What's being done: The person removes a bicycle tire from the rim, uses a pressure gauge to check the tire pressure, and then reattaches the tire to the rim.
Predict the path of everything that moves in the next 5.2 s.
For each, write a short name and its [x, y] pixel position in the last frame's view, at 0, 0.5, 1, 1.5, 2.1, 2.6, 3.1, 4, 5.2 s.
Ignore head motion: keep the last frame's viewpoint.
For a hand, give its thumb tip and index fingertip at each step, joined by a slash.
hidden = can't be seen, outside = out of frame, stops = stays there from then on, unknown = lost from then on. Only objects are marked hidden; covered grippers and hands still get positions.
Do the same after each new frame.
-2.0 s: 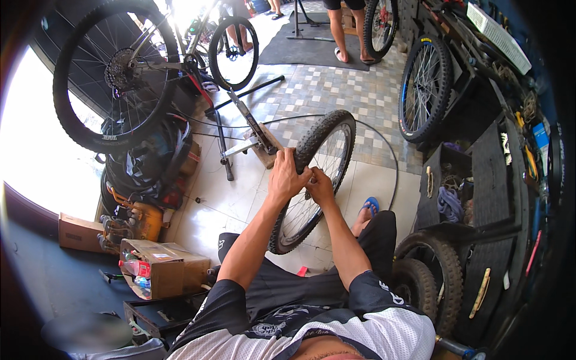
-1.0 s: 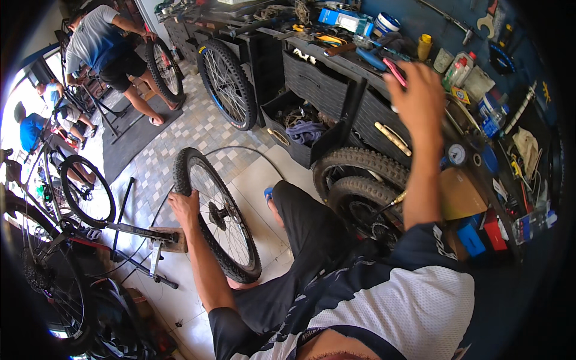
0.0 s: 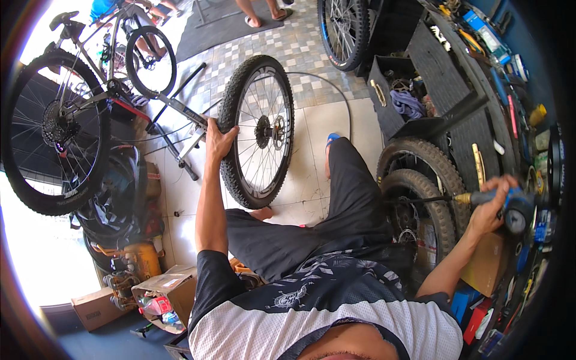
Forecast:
blue tire inflator with pressure gauge: [508, 203] [308, 126] [274, 147] [268, 144] [268, 149] [269, 144] [268, 147] [274, 144] [275, 143]
left hand: [236, 126]/[219, 125] [227, 129]/[234, 133] [224, 135]/[237, 141] [223, 131]/[236, 140] [227, 136]/[241, 141] [232, 126]/[227, 129] [237, 133]/[216, 132] [244, 129]/[224, 125] [244, 125]/[224, 124]
right hand: [501, 182]/[502, 176] [323, 138]/[322, 123] [293, 150]/[289, 138] [288, 147]/[283, 134] [287, 150]/[283, 138] [288, 146]/[285, 136] [289, 146]/[283, 137] [294, 146]/[290, 137] [295, 146]/[290, 136]

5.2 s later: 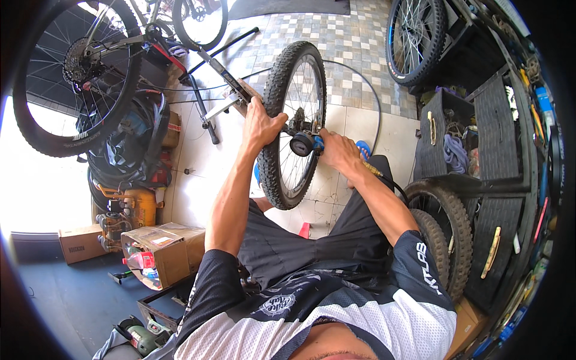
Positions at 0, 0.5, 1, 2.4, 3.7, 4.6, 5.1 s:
blue tire inflator with pressure gauge: [309, 144] [314, 142] [356, 139] [301, 147] [311, 152] stops
left hand: [282, 114]/[260, 106] [288, 113]/[264, 103] [282, 114]/[262, 107] [272, 123]/[255, 110] [278, 123]/[288, 129] [276, 125]/[287, 131] [288, 120]/[264, 112]
right hand: [328, 152]/[326, 139] [330, 154]/[332, 136] [366, 153]/[373, 141] [319, 155]/[318, 139] [327, 160]/[325, 146] [318, 160]/[323, 154] [320, 159]/[324, 156]

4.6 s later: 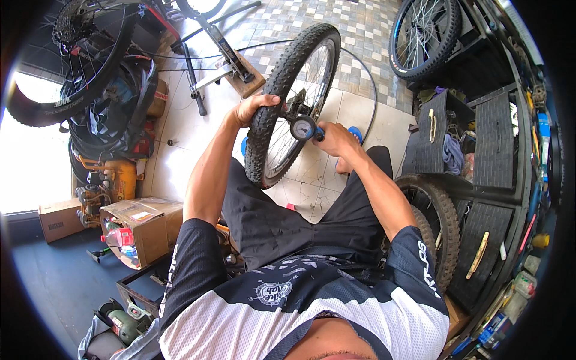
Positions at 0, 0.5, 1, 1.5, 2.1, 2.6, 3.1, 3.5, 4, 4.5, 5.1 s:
left hand: [276, 99]/[285, 107] [290, 95]/[265, 84] [290, 96]/[266, 82] [290, 96]/[266, 81] [291, 95]/[269, 80] [291, 94]/[269, 81] [290, 94]/[269, 80] [289, 98]/[276, 88] [274, 98]/[284, 107] stops

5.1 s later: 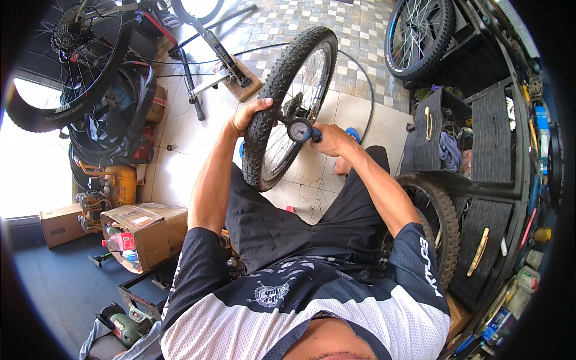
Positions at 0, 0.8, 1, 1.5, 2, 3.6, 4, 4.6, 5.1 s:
knobby-tired bicycle wheel: [291, 107] [290, 108] [291, 108] [290, 106] [302, 96] [322, 106] [294, 107] [291, 111] [291, 112]
blue tire inflator with pressure gauge: [306, 132] [306, 132] [306, 132] [306, 129] [479, 211] [466, 312] stops
left hand: [269, 100]/[278, 110] [269, 100]/[278, 110] [269, 100]/[279, 110] [269, 96]/[268, 97] [288, 61]/[269, 49] [273, 54]/[297, 37] [273, 58]/[248, 37] [269, 89]/[244, 80] [269, 93]/[247, 85]
right hand: [313, 143]/[314, 136] [313, 141]/[314, 136] [313, 142]/[315, 135] [319, 144]/[323, 136] [463, 217]/[483, 214] [341, 142]/[357, 114] [303, 141]/[306, 131] [276, 94]/[266, 96] [275, 95]/[266, 100]

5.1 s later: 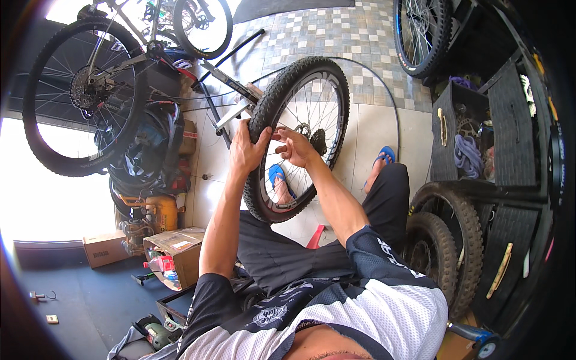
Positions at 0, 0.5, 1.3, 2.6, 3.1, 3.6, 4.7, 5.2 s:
knobby-tired bicycle wheel: [298, 139] [297, 139] [321, 142] [348, 148] [333, 152] [335, 134] [376, 136] [378, 133]
left hand: [270, 128]/[251, 121] [271, 127]/[251, 121] [299, 118]/[273, 107] [330, 128]/[305, 115] [327, 137]/[303, 125] [322, 116]/[300, 105] [365, 110]/[346, 75] [363, 111]/[346, 76]
right hand: [282, 125]/[276, 130] [280, 126]/[276, 130] [297, 116]/[291, 117] [321, 133]/[320, 130] [330, 135]/[324, 139] [318, 126]/[319, 128] unknown

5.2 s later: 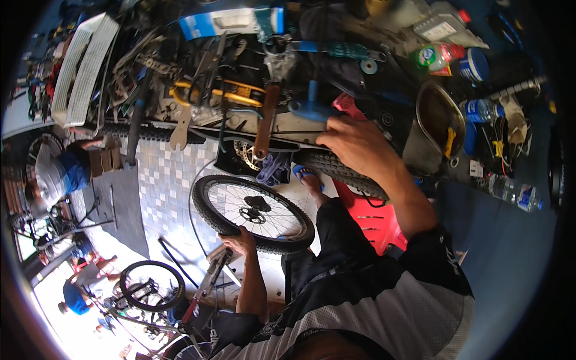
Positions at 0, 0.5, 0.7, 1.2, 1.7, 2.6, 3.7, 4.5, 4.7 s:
knobby-tired bicycle wheel: [253, 213] [248, 223] [245, 230] [239, 237] [247, 226] [252, 213] [248, 216] [245, 228] [247, 232]
small black valve cap: hidden hidden hidden hidden hidden hidden hidden [199, 213] [197, 234]
left hand: [239, 227]/[216, 234] [240, 242]/[232, 250] [242, 248]/[233, 255] [240, 258]/[233, 261] [239, 246]/[230, 250] [240, 228]/[230, 236] [241, 233]/[229, 239] [247, 244]/[239, 249] [250, 247]/[241, 252]
right hand: [332, 146]/[325, 140] [294, 184]/[284, 177] [251, 226]/[246, 224] [239, 244]/[240, 242] [243, 227]/[243, 227] [318, 121]/[325, 103] [261, 121]/[258, 119] [203, 217]/[187, 199] [200, 238]/[187, 222]

